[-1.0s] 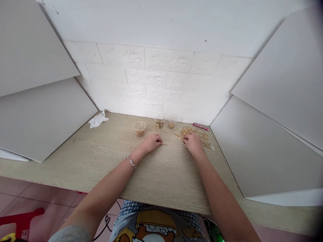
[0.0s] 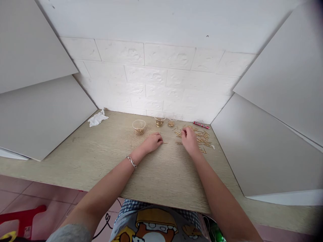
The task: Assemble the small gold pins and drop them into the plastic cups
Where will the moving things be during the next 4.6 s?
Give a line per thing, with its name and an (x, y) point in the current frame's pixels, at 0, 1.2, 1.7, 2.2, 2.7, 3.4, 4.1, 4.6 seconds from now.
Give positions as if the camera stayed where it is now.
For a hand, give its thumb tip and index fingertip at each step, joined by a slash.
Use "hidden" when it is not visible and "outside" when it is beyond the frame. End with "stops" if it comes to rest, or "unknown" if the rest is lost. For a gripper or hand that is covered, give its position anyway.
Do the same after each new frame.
thin metal pin insert: (182, 130) (170, 135) (167, 140) stops
right hand: (182, 132)/(180, 133) (169, 135)/(169, 136) (168, 139)/(167, 140) stops

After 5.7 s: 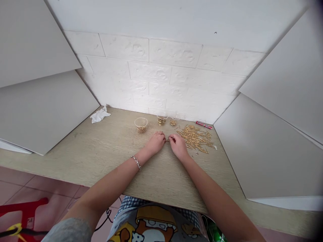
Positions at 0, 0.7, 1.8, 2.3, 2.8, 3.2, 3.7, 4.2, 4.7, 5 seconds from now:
thin metal pin insert: (169, 138) (168, 138) (168, 138) (168, 138) (171, 137) (174, 134) (175, 134) (171, 136) hidden hidden
left hand: (165, 140)/(165, 141) (165, 140)/(165, 141) (165, 139)/(165, 141) (165, 139)/(165, 141) (165, 140)/(165, 141) (165, 141)/(165, 141) (167, 136)/(167, 137) (167, 137)/(168, 136) (168, 137)/(168, 137) (169, 136)/(169, 135)
right hand: (170, 138)/(168, 139) (170, 139)/(167, 141) (170, 139)/(166, 140) (170, 139)/(166, 140) (172, 136)/(170, 137) (175, 134)/(174, 134) (176, 135)/(174, 134) (172, 137)/(170, 137) stops

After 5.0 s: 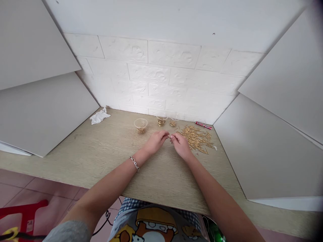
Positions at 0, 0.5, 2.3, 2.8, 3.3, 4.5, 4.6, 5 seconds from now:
left hand: (168, 137)/(169, 135) (167, 137)/(168, 139) (170, 142)/(170, 144) (166, 138)/(167, 140) (168, 142)/(170, 143) stops

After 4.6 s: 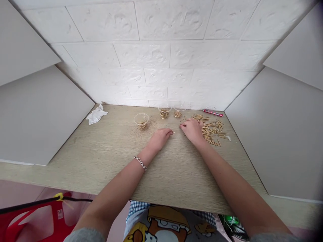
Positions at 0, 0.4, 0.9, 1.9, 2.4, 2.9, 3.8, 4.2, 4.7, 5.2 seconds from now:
thin metal pin insert: hidden (182, 123) (180, 124) (175, 133) (176, 133) (174, 134) stops
right hand: (182, 125)/(180, 129) (182, 123)/(179, 123) (182, 126)/(179, 125) (175, 132)/(175, 133) (176, 130)/(177, 132) (175, 132)/(175, 132) (173, 132)/(173, 135) stops

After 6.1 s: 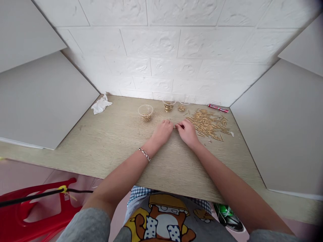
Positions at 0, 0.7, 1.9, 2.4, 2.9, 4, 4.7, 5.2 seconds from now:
right hand: (177, 125)/(178, 129) (176, 126)/(176, 130) (177, 125)/(177, 129) (177, 126)/(177, 130) (177, 126)/(177, 129) (178, 124)/(179, 127) (178, 124)/(179, 127) (189, 118)/(186, 122)

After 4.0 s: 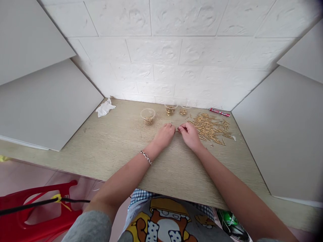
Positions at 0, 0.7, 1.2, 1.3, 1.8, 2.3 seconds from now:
right hand: (180, 128)/(180, 130) (179, 127)/(180, 130) (190, 122)/(187, 126) (191, 122)/(188, 125) (182, 125)/(182, 130) (182, 126)/(181, 130)

